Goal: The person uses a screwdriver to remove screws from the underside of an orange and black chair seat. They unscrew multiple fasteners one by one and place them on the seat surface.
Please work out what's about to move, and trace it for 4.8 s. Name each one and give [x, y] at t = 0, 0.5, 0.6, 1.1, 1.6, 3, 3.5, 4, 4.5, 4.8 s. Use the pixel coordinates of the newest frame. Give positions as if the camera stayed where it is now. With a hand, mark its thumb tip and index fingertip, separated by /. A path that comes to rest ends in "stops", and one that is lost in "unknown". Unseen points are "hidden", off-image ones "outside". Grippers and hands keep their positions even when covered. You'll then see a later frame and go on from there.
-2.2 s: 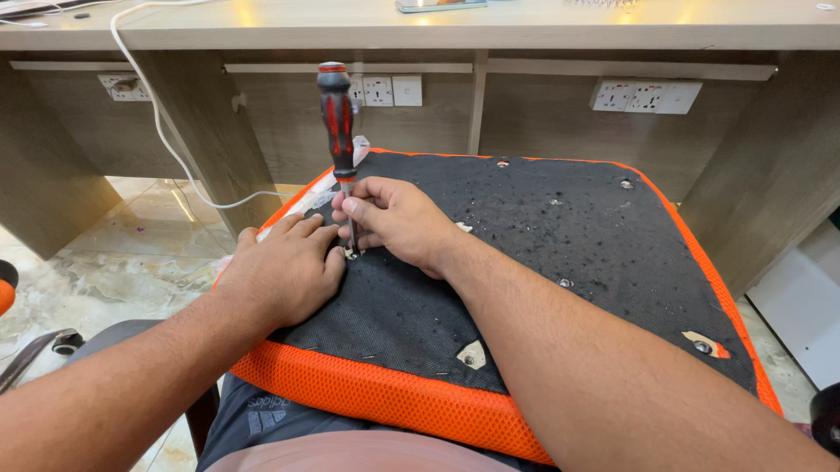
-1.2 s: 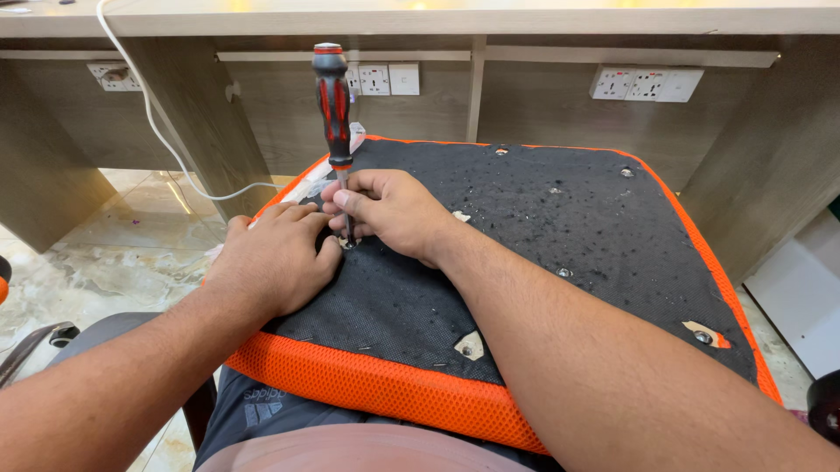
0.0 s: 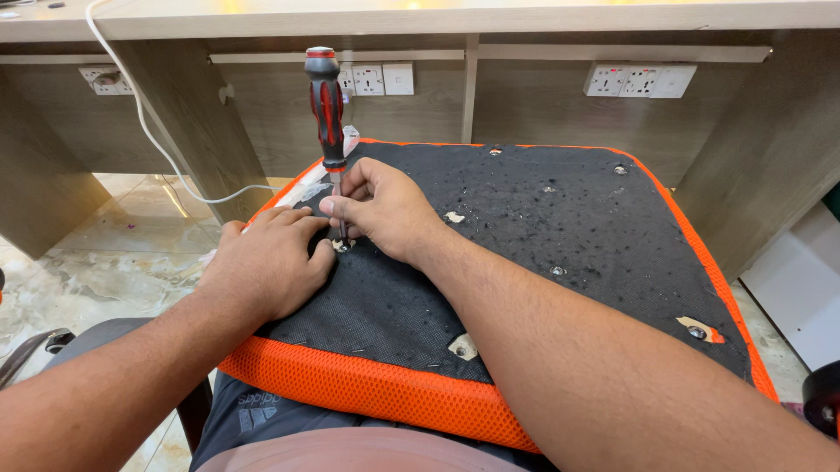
red and black screwdriver: [332, 146] [330, 145] [337, 145] [328, 145] [336, 144] [328, 145] [324, 146] [327, 145] [314, 146] [327, 143]
right hand: [327, 201]/[339, 197] [328, 203]/[336, 198] [329, 200]/[332, 197] [324, 200]/[328, 197] [329, 201]/[337, 200] [329, 204]/[335, 201] [324, 206]/[330, 202] [327, 206]/[330, 197] [328, 211]/[326, 206] [332, 202]/[321, 195]

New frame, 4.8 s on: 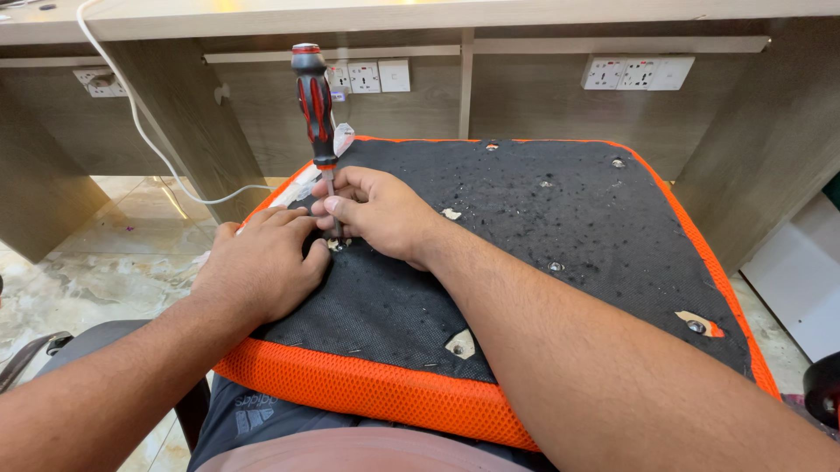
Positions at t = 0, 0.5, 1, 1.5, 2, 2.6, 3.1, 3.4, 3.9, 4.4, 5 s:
left hand: [318, 244]/[309, 229] [318, 244]/[307, 234] [319, 243]/[309, 231] [320, 243]/[311, 224] [320, 244]/[314, 219] [320, 244]/[313, 221] [320, 244]/[313, 223] [321, 244]/[313, 223] [320, 245]/[314, 220] [317, 246]/[313, 223] [328, 256]/[333, 243]
right hand: [328, 202]/[317, 195] [328, 197]/[318, 196] [333, 199]/[319, 199] [328, 200]/[321, 197] [328, 199]/[327, 194] [328, 201]/[344, 197] [324, 203]/[329, 201] [325, 204]/[318, 202] [322, 210]/[324, 202] [327, 204]/[339, 205] [327, 199]/[344, 202]

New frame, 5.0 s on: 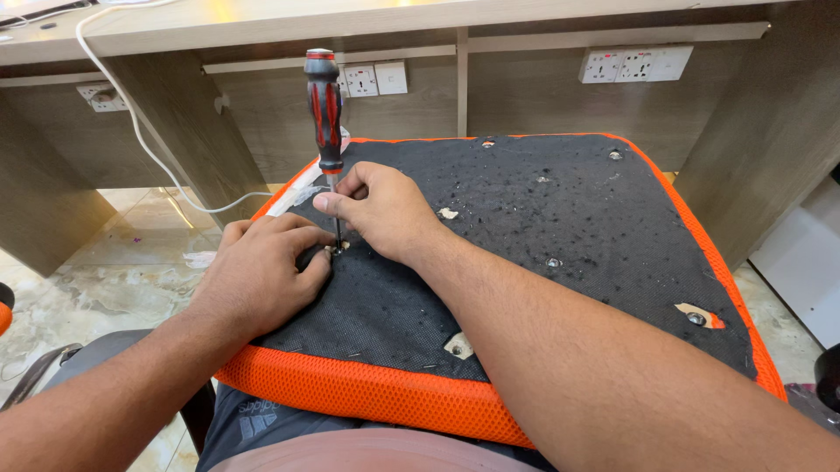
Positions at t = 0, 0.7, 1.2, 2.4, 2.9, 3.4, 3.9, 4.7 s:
right hand: [323, 201]/[341, 203] [321, 197]/[314, 202] [327, 194]/[321, 198] [320, 195]/[325, 201] [319, 195]/[321, 202] [323, 195]/[315, 200] [323, 195]/[321, 205] [322, 190]/[316, 196]

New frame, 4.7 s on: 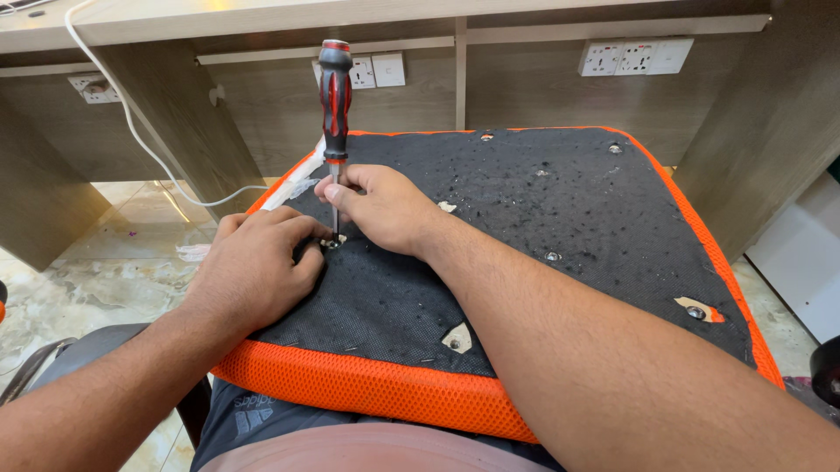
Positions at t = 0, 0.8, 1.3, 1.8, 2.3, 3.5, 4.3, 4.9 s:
right hand: [321, 186]/[315, 193] [321, 194]/[319, 194] [327, 189]/[324, 193] [324, 187]/[321, 195] [325, 192]/[332, 199] [330, 189]/[322, 191] [322, 197]/[326, 201] [322, 198]/[331, 204]

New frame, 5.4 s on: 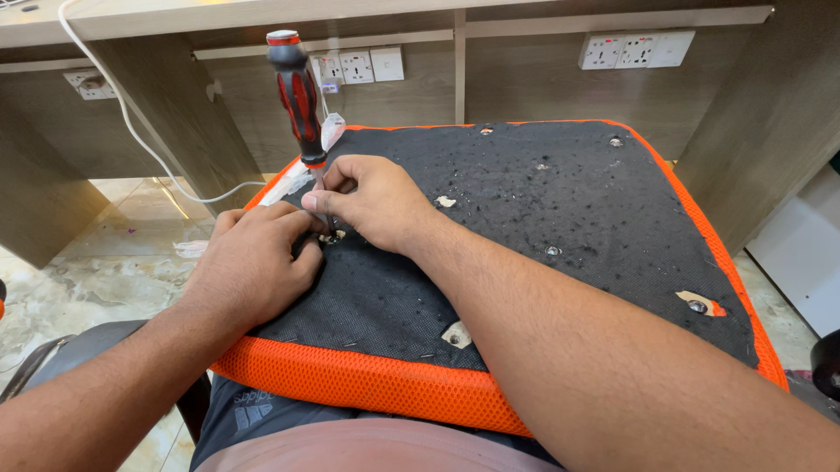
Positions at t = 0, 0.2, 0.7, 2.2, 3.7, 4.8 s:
red and black screwdriver: [308, 135] [320, 134] [314, 135] [330, 135] [324, 136] [508, 123]
orange and black chair seat: [495, 258] [495, 258] [495, 258] [495, 258] [495, 258] [445, 268]
left hand: [313, 248]/[317, 236] [313, 246]/[323, 232] [314, 248]/[321, 233] [313, 246]/[321, 234] [315, 250]/[322, 235] [458, 229]/[447, 200]
right hand: [312, 199]/[324, 202] [314, 187]/[312, 195] [313, 191]/[319, 194] [319, 193]/[333, 193] [322, 199]/[327, 201] [475, 174]/[475, 175]

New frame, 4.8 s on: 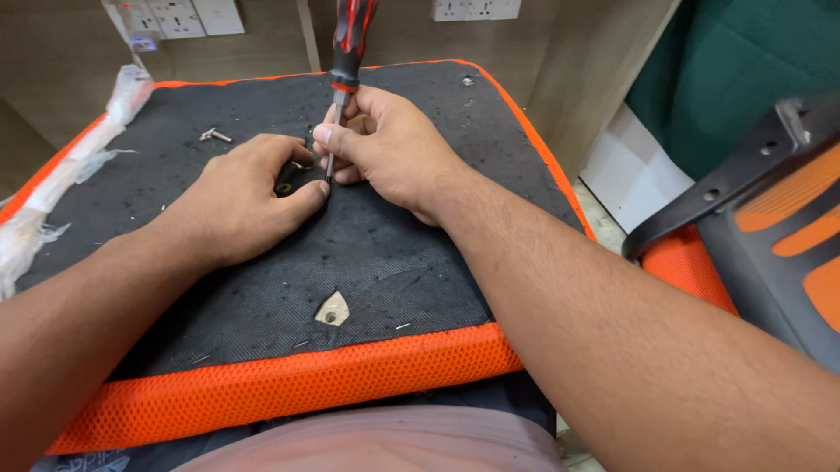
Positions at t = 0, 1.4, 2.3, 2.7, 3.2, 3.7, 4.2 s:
red and black screwdriver: [345, 72] [370, 73] [367, 71] [361, 71] [381, 60] [385, 56] [374, 60]
orange and black chair seat: [308, 236] [245, 234] [243, 244] [244, 230] [245, 233] [246, 231] [252, 232]
left hand: [316, 192]/[301, 165] [380, 193]/[352, 187] [381, 195]/[356, 201] [378, 186]/[373, 185] [384, 184]/[376, 179] [392, 189]/[367, 188] [389, 152]/[404, 150]
right hand: [320, 130]/[322, 132] [355, 127]/[350, 120] [362, 141]/[355, 127] [364, 139]/[354, 133] [355, 80]/[376, 66] [380, 71]/[379, 66] [389, 66]/[361, 78]

